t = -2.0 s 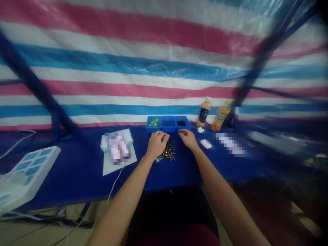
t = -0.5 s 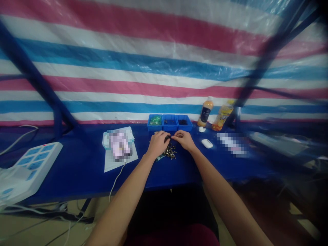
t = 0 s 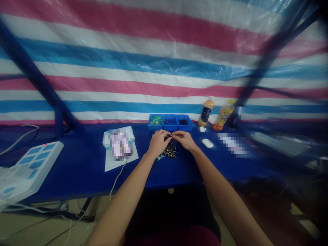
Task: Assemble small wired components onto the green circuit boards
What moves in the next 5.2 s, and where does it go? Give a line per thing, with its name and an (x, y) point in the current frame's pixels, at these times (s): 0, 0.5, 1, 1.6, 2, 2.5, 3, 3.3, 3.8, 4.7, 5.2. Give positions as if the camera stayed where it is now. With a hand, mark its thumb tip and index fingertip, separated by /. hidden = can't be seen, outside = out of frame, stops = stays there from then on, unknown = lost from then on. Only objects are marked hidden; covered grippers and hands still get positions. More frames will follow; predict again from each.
small black wired component: (171, 135) (171, 135) (172, 135) (177, 134) (177, 134) (175, 134) (178, 126) hidden hidden hidden hidden
small black wired component: hidden hidden hidden hidden hidden hidden hidden hidden (177, 142) (173, 137) (174, 136)
right hand: (173, 137)/(171, 135) (173, 136)/(172, 134) (173, 135)/(174, 136) (177, 130)/(180, 137) (176, 131)/(180, 137) (175, 132)/(175, 135) (179, 125)/(179, 122) (177, 140)/(179, 139) (177, 142)/(178, 142) (174, 138)/(173, 137) (174, 136)/(174, 137)

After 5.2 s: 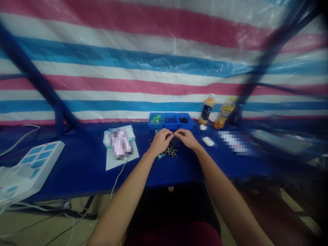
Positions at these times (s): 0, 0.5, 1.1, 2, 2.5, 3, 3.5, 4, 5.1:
small black wired component: (174, 135) (180, 131) (184, 128) hidden hidden hidden hidden hidden hidden
right hand: (175, 134)/(175, 136) (180, 128)/(181, 135) (183, 127)/(184, 127) (182, 131)/(178, 130) (184, 129)/(185, 135) (186, 126)/(185, 127) (178, 147)/(177, 143) (179, 137)/(179, 136) (181, 130)/(183, 137)

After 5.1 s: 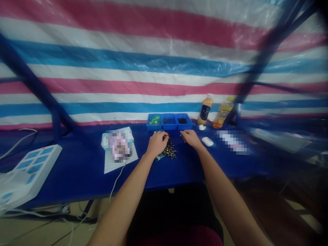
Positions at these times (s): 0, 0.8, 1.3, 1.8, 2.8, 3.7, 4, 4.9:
small black wired component: hidden (170, 137) (170, 138) (170, 138) (170, 135) (177, 132) (182, 130) (181, 128)
right hand: (180, 131)/(182, 138) (170, 138)/(171, 137) (171, 139)/(171, 139) (172, 140)/(170, 139) (171, 135)/(171, 135) (177, 128)/(177, 133) (182, 128)/(184, 133) (181, 128)/(181, 129)

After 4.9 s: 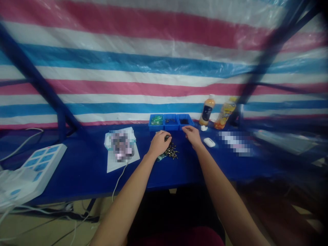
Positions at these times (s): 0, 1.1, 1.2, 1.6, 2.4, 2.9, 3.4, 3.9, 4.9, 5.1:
right hand: (183, 128)/(183, 129) (186, 128)/(187, 131) (186, 128)/(187, 131) (186, 128)/(186, 132) (186, 128)/(186, 132) (186, 124)/(187, 123) (174, 140)/(173, 137) (174, 139)/(173, 139) (173, 135)/(172, 134) (173, 133)/(173, 133)

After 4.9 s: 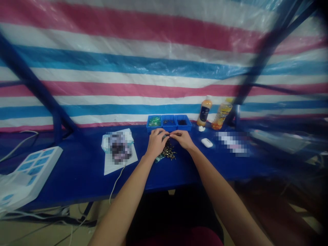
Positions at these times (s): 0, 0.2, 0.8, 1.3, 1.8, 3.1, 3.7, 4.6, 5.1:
left hand: (168, 136)/(169, 134) (169, 136)/(169, 134) (168, 135)/(169, 132) (161, 138)/(161, 137) (161, 139)/(161, 138) (163, 138)/(162, 138) stops
right hand: (171, 136)/(170, 135) (171, 134)/(171, 134) (172, 132)/(172, 135) stops

